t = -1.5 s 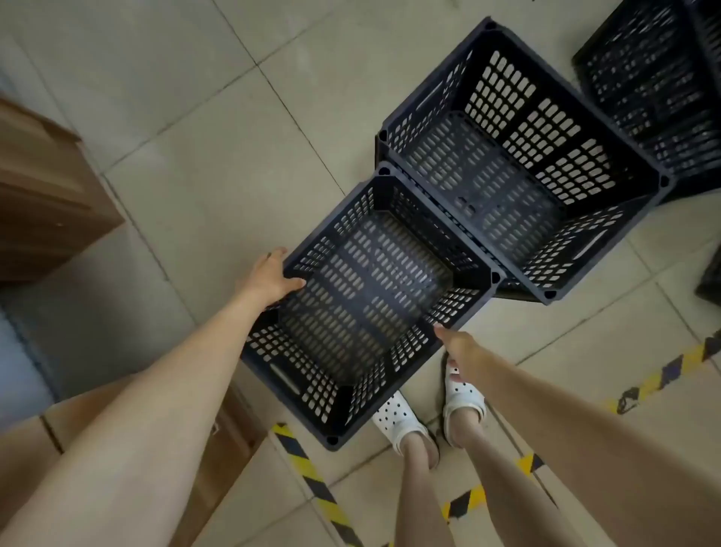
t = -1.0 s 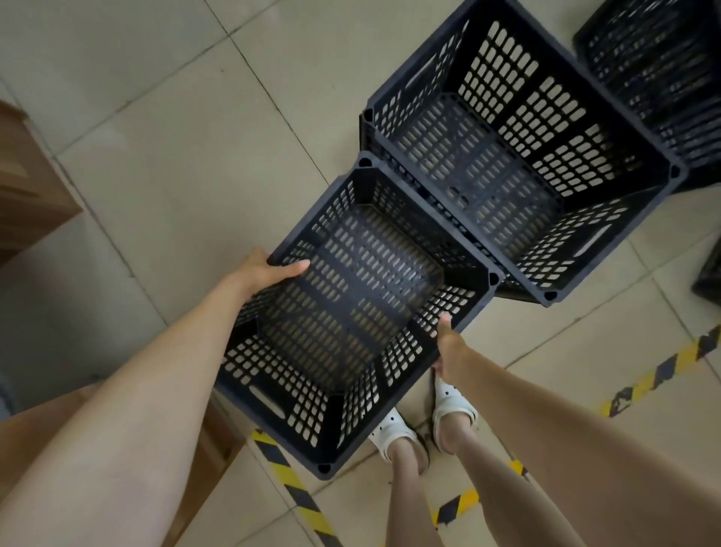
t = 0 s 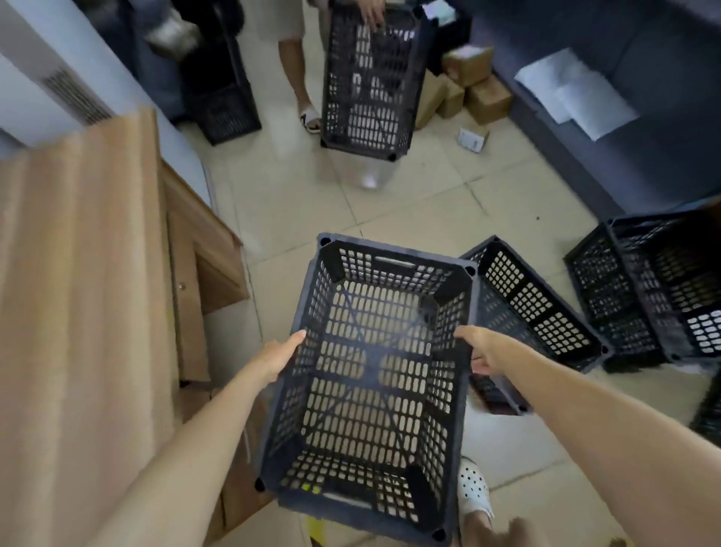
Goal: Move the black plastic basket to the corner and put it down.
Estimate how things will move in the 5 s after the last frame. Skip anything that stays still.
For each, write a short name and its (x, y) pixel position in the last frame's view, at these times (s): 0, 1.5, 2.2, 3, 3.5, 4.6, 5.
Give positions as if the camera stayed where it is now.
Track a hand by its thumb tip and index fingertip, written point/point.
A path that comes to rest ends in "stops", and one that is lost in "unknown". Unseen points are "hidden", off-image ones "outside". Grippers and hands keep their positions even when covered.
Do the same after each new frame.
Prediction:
black plastic basket: (370, 378) outside outside outside outside outside outside
left hand: (307, 330)/(295, 351) outside outside outside outside outside outside
right hand: (456, 336)/(458, 347) outside outside outside outside outside outside

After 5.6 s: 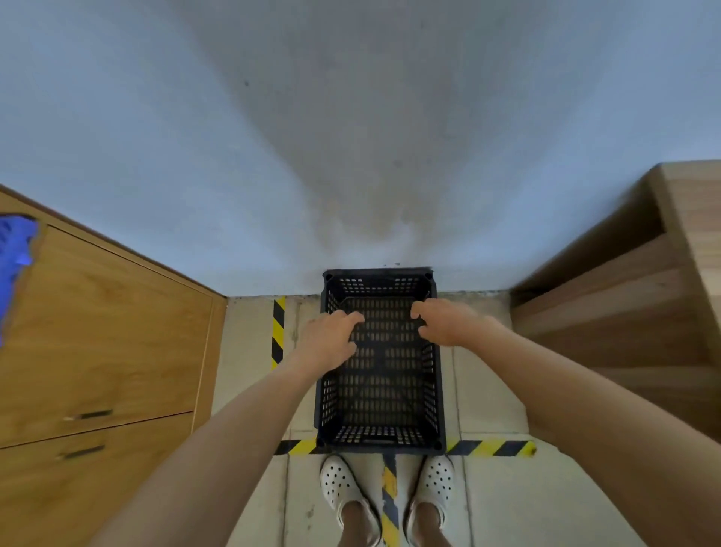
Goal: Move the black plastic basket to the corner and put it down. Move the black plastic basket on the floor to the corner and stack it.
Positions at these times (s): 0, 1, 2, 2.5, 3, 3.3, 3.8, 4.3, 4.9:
left hand: (355, 338)/(362, 313) (459, 479)/(485, 470) unknown
right hand: (420, 324)/(415, 315) outside unknown

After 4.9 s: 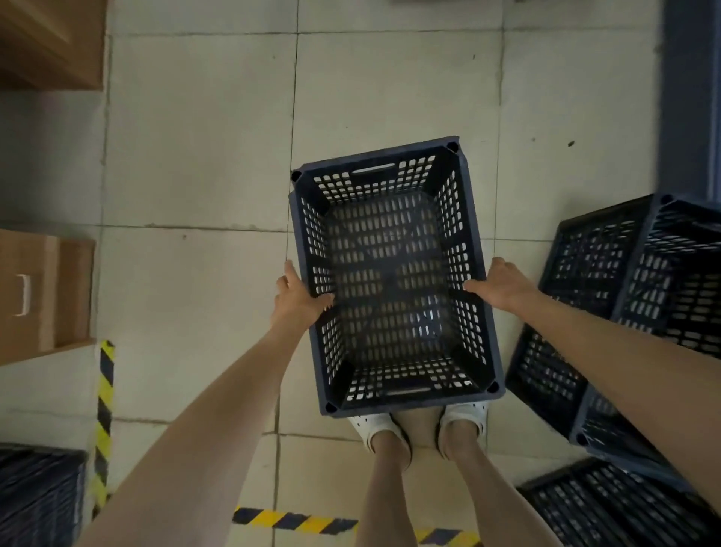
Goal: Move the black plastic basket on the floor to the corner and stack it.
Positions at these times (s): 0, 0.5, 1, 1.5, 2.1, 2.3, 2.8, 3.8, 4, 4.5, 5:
black plastic basket: (392, 279) (393, 285) (358, 322) (316, 438) outside outside outside outside outside outside outside
left hand: (332, 296)/(288, 262) (331, 300)/(301, 302) (219, 322)/(187, 332) outside unknown
right hand: (462, 283)/(491, 265) (458, 279)/(472, 285) (442, 270)/(459, 284) (467, 415)/(502, 362) unknown

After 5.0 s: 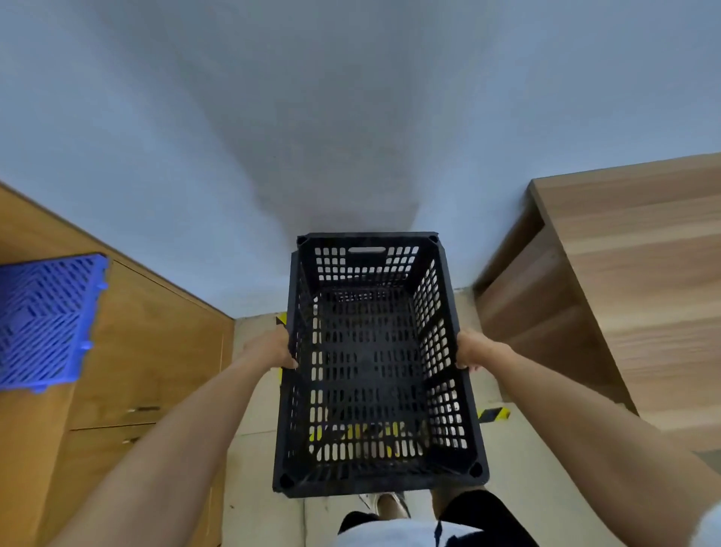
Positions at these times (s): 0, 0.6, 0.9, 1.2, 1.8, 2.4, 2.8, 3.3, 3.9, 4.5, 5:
black plastic basket: (374, 363) (384, 316) (375, 320) (370, 320) (366, 321) (370, 330) (370, 330) (370, 330) (370, 330) hidden hidden
left hand: (294, 365)/(284, 345) (315, 334)/(302, 316) (312, 337)/(300, 324) (309, 339)/(296, 325) (308, 342)/(296, 331) (313, 326)/(311, 323) (341, 305)/(348, 295) (333, 291)/(350, 282) (576, 530)/(598, 538) outside outside
right hand: (463, 363)/(461, 358) (444, 312)/(450, 308) (444, 317)/(447, 313) (436, 324)/(441, 320) (428, 327)/(434, 322) (435, 306)/(437, 304) (410, 280)/(408, 284) (430, 312)/(428, 309) outside unknown

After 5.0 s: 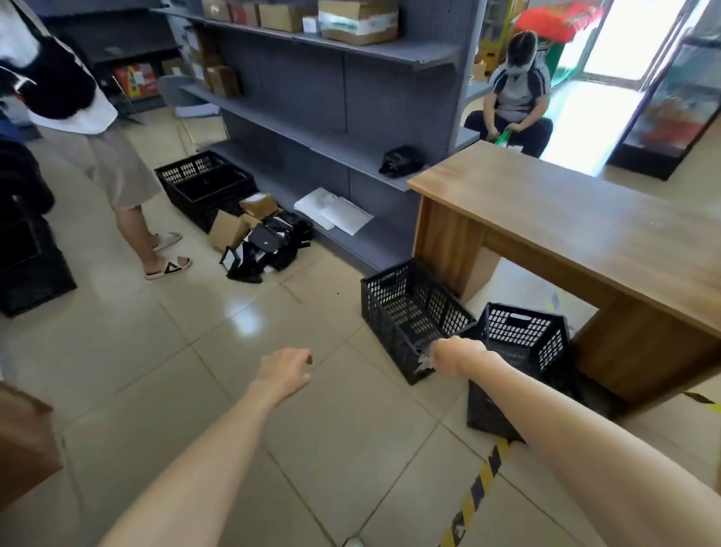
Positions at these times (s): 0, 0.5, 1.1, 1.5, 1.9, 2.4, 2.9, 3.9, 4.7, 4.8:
black plastic basket with torn label: (415, 318) (415, 318) (415, 318) (415, 318) (415, 318) (415, 318) (412, 316) (411, 331) (367, 297) (362, 296)
left hand: (307, 372)/(310, 358) (380, 308)/(384, 302) (410, 251)/(411, 247) (385, 230)/(385, 228) (389, 243)/(388, 241) (396, 273)/(389, 272) (398, 306)/(385, 305) (387, 297)/(379, 307) (326, 255)/(319, 259) (315, 253)/(307, 256)
right hand: (439, 357)/(438, 356) (480, 317)/(479, 320) (479, 256)/(478, 261) (450, 224)/(450, 227) (440, 248)/(442, 249) (451, 267)/(453, 269) (449, 289)/(453, 291) (439, 286)/(445, 301) (395, 233)/(404, 240) (389, 227)/(397, 233)

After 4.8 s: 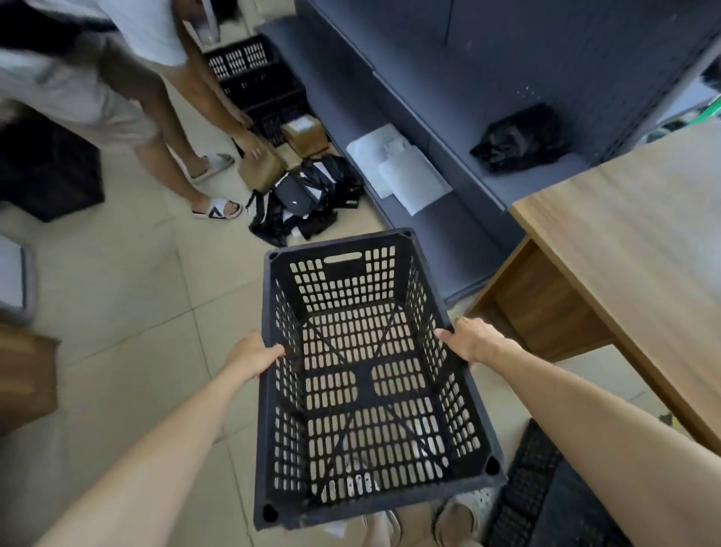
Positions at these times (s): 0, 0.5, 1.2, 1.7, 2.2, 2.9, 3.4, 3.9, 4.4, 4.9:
black plastic basket with torn label: (370, 381) (312, 384) (262, 445) outside outside outside outside outside hidden outside
left hand: (284, 346)/(271, 344) (178, 359)/(171, 356) (50, 537)/outside outside unknown
right hand: (434, 328)/(448, 341) (375, 313)/(394, 312) (283, 326)/(292, 317) outside/(117, 535) outside outside unknown

